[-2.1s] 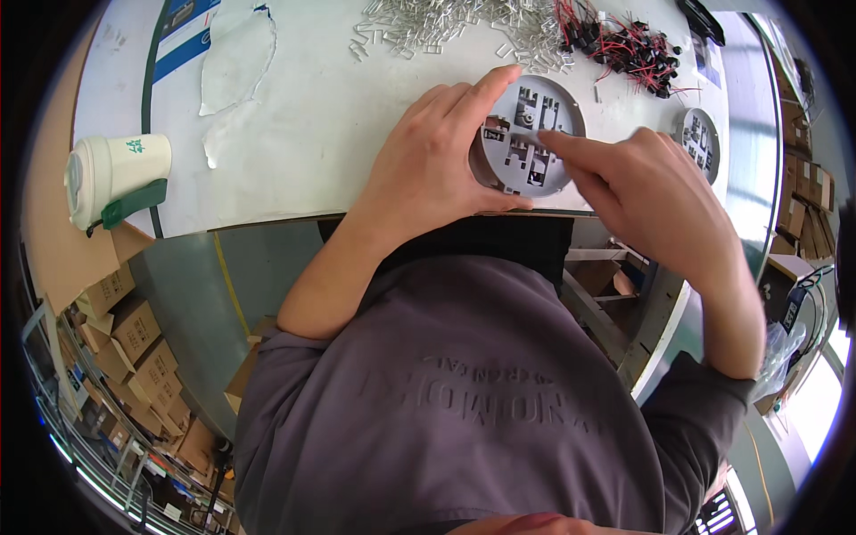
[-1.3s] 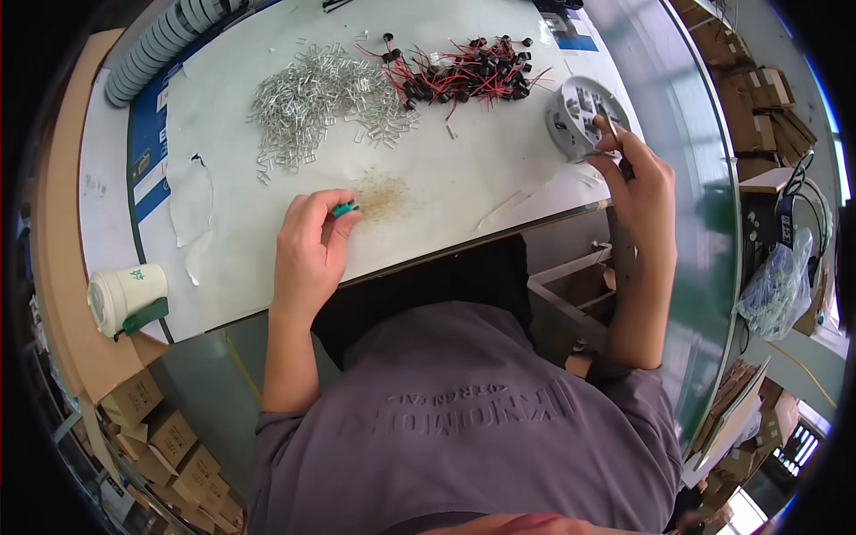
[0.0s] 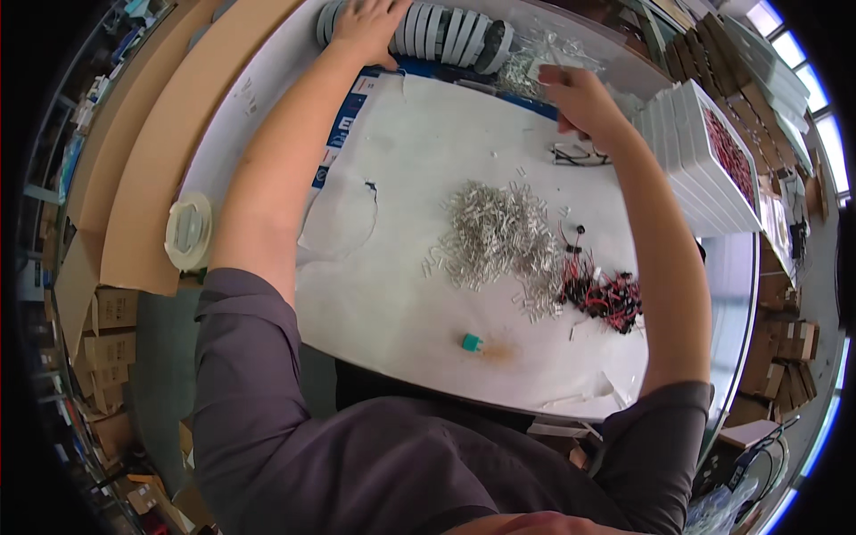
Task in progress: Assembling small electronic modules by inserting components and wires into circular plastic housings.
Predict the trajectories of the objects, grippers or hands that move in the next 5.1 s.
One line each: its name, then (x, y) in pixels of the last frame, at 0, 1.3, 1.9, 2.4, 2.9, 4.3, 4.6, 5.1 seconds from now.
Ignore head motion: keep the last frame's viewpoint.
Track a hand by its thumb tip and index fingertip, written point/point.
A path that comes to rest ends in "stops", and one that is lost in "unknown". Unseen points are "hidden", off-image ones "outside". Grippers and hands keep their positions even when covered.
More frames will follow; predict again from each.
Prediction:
stack of round gray housings: (417, 32) (375, 232) (366, 230) (351, 254) (363, 266) stops
round gray plastic housing: hidden hidden (349, 221) (321, 245) (331, 332) (527, 370) (531, 365) (515, 369)
small green pronged block: (471, 342) (471, 342) (471, 342) (471, 342) (471, 342) (473, 342) (516, 371) (493, 368)
metal pry tool with dark handle: hidden (326, 173) (515, 343) (482, 263) (449, 292) (594, 331) (589, 315) (588, 347)
left hand: (393, 54)/outside (377, 313)/(369, 219) (315, 211)/(354, 164) (339, 302)/(329, 186) (361, 388)/(334, 288) (462, 348)/(475, 326) (510, 376)/(520, 359) (482, 372)/(495, 356)
right hand: (548, 97)/(537, 86) (349, 211)/(347, 185) (481, 346)/(473, 332) (472, 285)/(469, 277) (474, 296)/(473, 289) (561, 351)/(568, 334) (557, 344)/(568, 320) (563, 356)/(560, 335)

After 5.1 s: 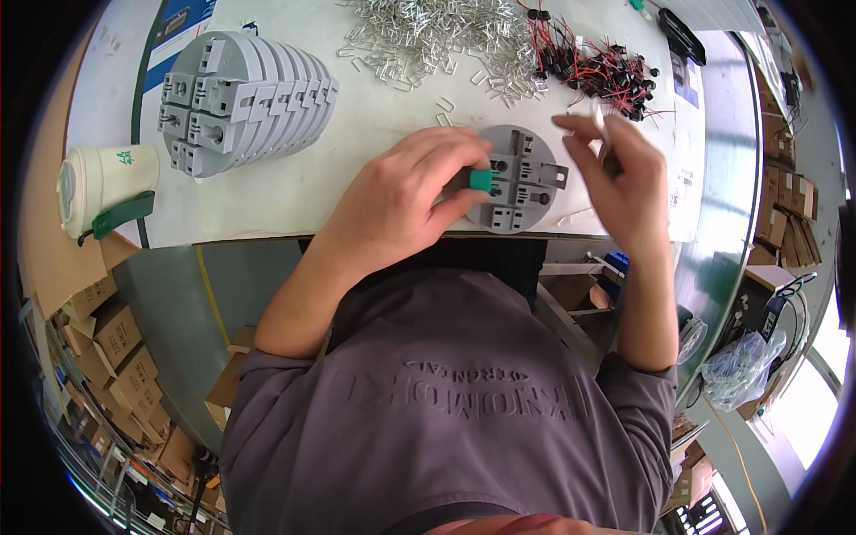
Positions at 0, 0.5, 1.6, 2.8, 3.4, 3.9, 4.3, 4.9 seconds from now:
round gray plastic housing: (512, 179) (509, 180) (528, 195) (511, 176) (521, 182) (525, 168) stops
small green pronged block: (480, 179) (479, 177) hidden (501, 137) (516, 153) (519, 131) (521, 138) (524, 150)
metal pry tool with dark handle: (603, 138) (545, 200) (650, 112) (556, 209) (546, 215) (663, 119) (680, 171) (604, 222)
black component with red wires: hidden hidden hidden hidden hidden (634, 115) (634, 154) (555, 189)
left hand: (468, 196)/(479, 166) (465, 193)/(479, 165) (524, 154)/(521, 159) (487, 159)/(499, 121) (503, 171)/(522, 142) (515, 148)/(530, 122) (564, 149)/(585, 116) (522, 207)/(525, 194)
right hand: (572, 156)/(561, 125) (542, 187)/(529, 146) (630, 115)/(633, 98) (518, 216)/(537, 170) (517, 216)/(536, 172) (637, 126)/(646, 114) (635, 161)/(638, 141) (548, 201)/(561, 180)

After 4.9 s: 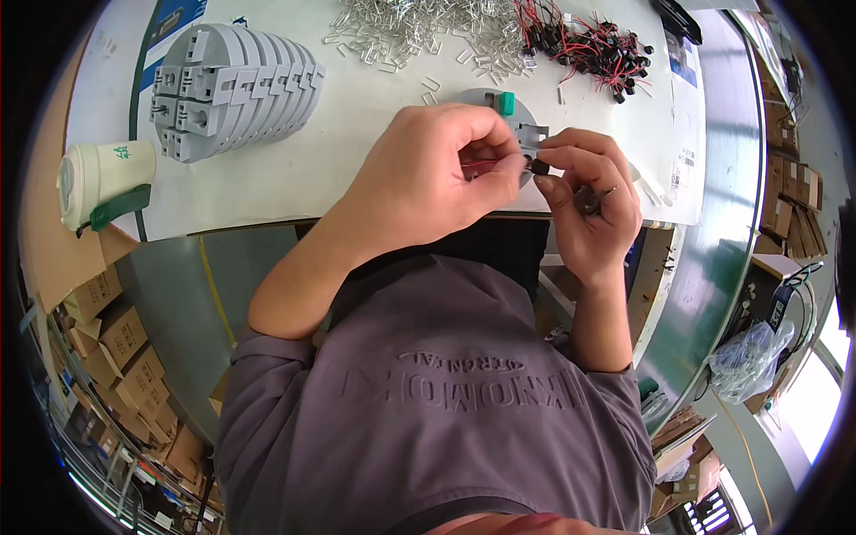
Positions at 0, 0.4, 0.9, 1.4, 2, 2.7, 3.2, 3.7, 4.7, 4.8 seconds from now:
round gray plastic housing: (495, 134) (489, 145) (488, 145) (492, 163) (495, 163) (484, 152) (478, 157) (478, 157) (482, 165) (485, 166)
metal pry tool with dark handle: (591, 199) (538, 162) (503, 186) (490, 215) (565, 249) (434, 198) (416, 229) (566, 268) (512, 190) (494, 217)
black component with red wires: (536, 166) (517, 159) (518, 159) (508, 174) hidden hidden hidden (514, 235) (518, 181) (511, 182)
left hand: (501, 184)/(504, 171) (467, 160)/(464, 155) (475, 180)/(476, 145) (477, 202)/(512, 105) (483, 200)/(515, 102) (497, 139)/(481, 114) (471, 149)/(467, 80) (487, 242)/(501, 227) (487, 211)/(475, 172) (485, 212)/(473, 167)
right hand: (532, 181)/(543, 156) (540, 173)/(534, 154) (542, 181)/(532, 168) (532, 201)/(523, 175) (518, 215)/(521, 199) (457, 212)/(454, 187) (439, 241)/(434, 225) (493, 259)/(516, 234) (536, 195)/(527, 182) (543, 198)/(525, 181)

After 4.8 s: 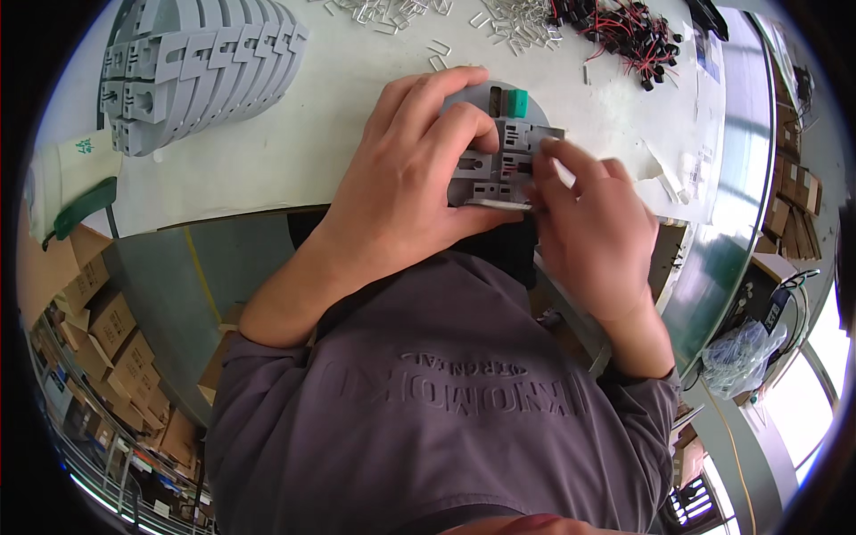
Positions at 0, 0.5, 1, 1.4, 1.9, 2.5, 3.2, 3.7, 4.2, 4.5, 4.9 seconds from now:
round gray plastic housing: (496, 147) (499, 151) (517, 124) (523, 131) (527, 131) (527, 132) (532, 132) (528, 125) (706, 144) stops
small green pronged block: (518, 103) (518, 103) hidden hidden hidden hidden hidden hidden (398, 109) (370, 116) (370, 116)
metal pry tool with dark handle: (504, 205) (580, 175) (645, 151) (544, 134) (510, 141) (501, 138) (512, 135) (505, 188) (708, 193) (581, 24) (440, 4)
left hand: (494, 199)/(485, 148) (489, 186)/(538, 91) (462, 186)/(511, 135) (501, 201)/(517, 70) (502, 197)/(526, 61) (506, 198)/(532, 61) (515, 207)/(532, 61) (466, 157)/(481, 80) (385, 131)/(394, 109) (283, 134)/(250, 63) (197, 82)/outside
right hand: (559, 187)/(542, 167) (573, 188)/(563, 150) (635, 145)/(627, 103) (599, 182)/(569, 128) (574, 177)/(530, 140) (579, 172)/(534, 131) (590, 181)/(553, 142) (506, 200)/(521, 175) (690, 171)/(696, 170) (568, 67)/(568, 47) (469, 41)/(470, 28)

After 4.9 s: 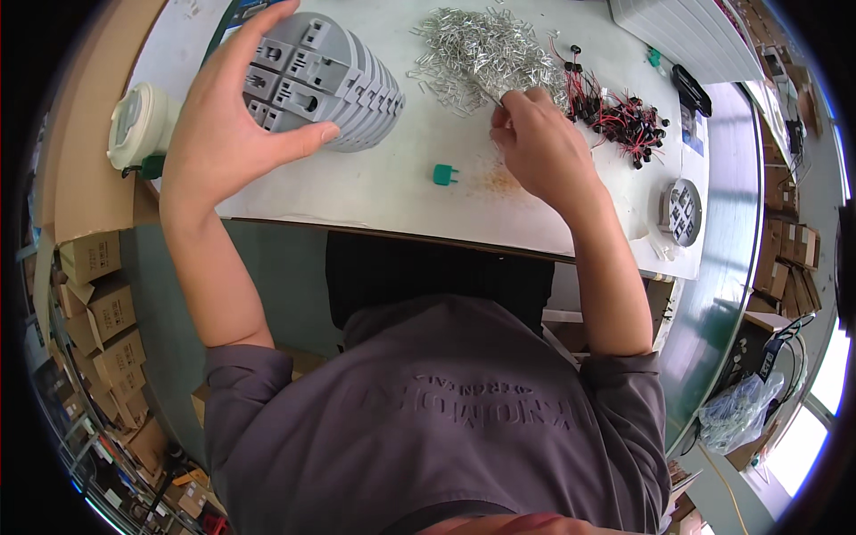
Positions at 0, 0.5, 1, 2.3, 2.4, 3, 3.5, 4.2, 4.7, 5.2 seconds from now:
round gray plastic housing: (297, 80) (537, 199) (541, 198) (546, 192) (545, 193) (561, 199) (564, 195) (564, 195) (564, 195) (543, 201)
small green pronged block: (443, 174) (443, 174) (443, 174) (443, 174) (439, 172) (556, 162) (547, 169) (551, 170) stops
metal pry tool with dark handle: (492, 98) (638, 149) (600, 139) (566, 241) (559, 240) (537, 232) (640, 158) (642, 230) (621, 243) (561, 212)
black component with red wires: hidden hidden hidden hidden hidden hidden (634, 162) (598, 219) (576, 232) (556, 220)
left hand: (334, 108)/(304, 12) (540, 243)/(552, 156) (546, 248)/(541, 158) (440, 194)/(430, 145) (440, 189)/(434, 151) (546, 180)/(549, 158) (545, 188)/(548, 161) (564, 220)/(580, 205) (551, 233)/(551, 227) (522, 214)/(515, 210)
right hand: (509, 129)/(511, 119) (607, 172)/(611, 163) (566, 175)/(580, 163) (566, 230)/(575, 185) (560, 232)/(566, 190) (544, 232)/(555, 194) (632, 179)/(641, 169) (585, 229)/(598, 210) (568, 240)/(577, 220) (579, 234)/(567, 217)

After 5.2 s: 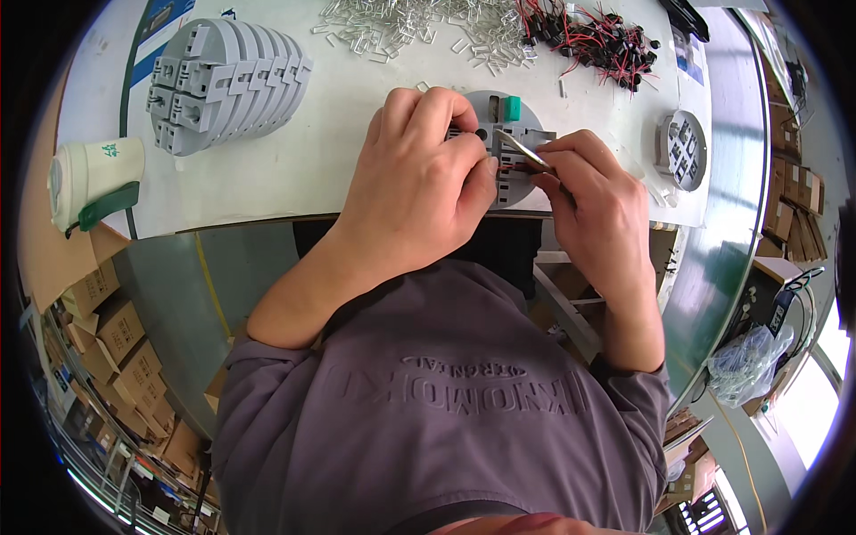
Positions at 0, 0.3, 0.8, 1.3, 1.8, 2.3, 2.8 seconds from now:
round gray plastic housing: (500, 148) (490, 146) (492, 149) (508, 148) (485, 138) (501, 141) (501, 141)
metal pry tool with dark handle: (531, 156) (506, 190) (676, 181) (700, 174) (555, 147) (490, 147) (489, 146)
left hand: (479, 166)/(470, 161) (482, 192)/(480, 134) (485, 201)/(482, 104) (480, 199)/(512, 97) (466, 208)/(481, 84) (488, 210)/(497, 74) (492, 212)/(498, 77)
right hand: (556, 180)/(539, 162) (545, 191)/(524, 160) (592, 158)/(570, 187) (731, 157)/(701, 187) (586, 187)/(569, 135) (548, 187)/(509, 148) (553, 183)/(509, 146)

